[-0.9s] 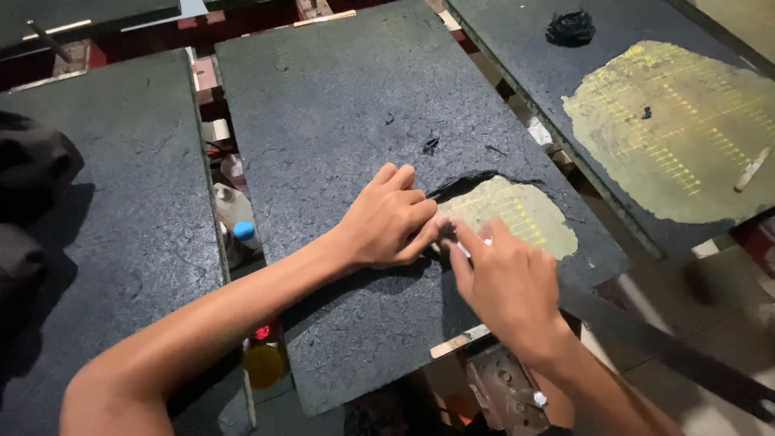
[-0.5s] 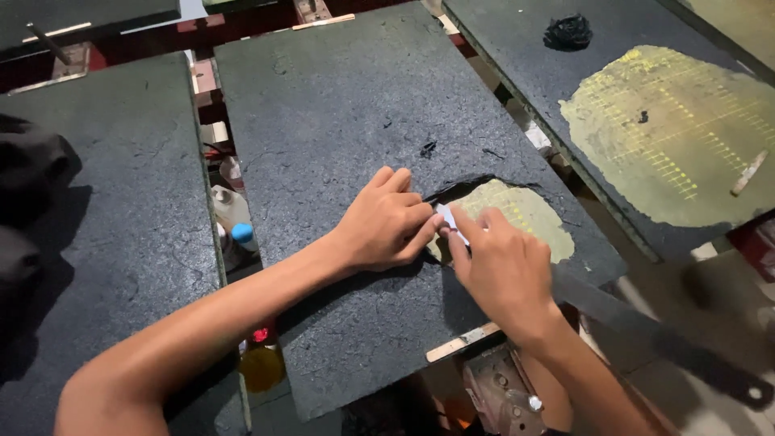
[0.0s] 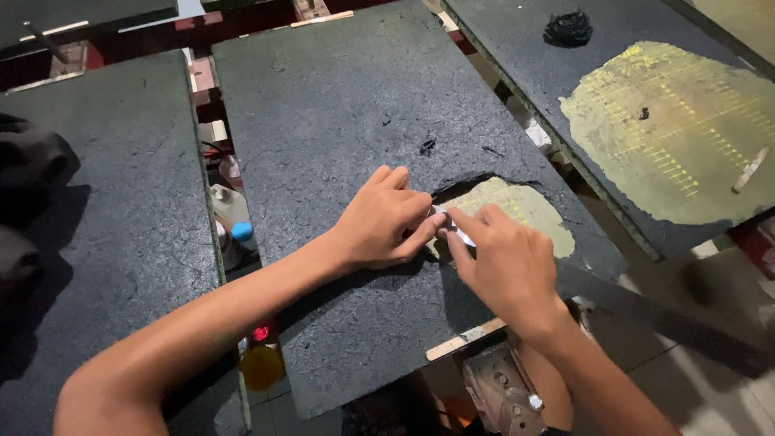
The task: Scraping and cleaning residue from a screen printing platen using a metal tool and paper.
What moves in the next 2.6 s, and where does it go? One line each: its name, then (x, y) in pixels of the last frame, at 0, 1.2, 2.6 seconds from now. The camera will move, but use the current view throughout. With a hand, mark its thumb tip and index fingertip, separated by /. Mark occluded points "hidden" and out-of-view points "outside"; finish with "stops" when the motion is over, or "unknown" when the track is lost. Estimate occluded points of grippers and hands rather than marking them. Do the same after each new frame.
long metal ruler: (612, 298) (580, 198) (571, 218)
left hand: (440, 217)/(411, 225) (447, 247)/(428, 240) (447, 243)/(423, 235)
right hand: (453, 233)/(448, 217) (453, 241)/(455, 229) (467, 258)/(460, 238)

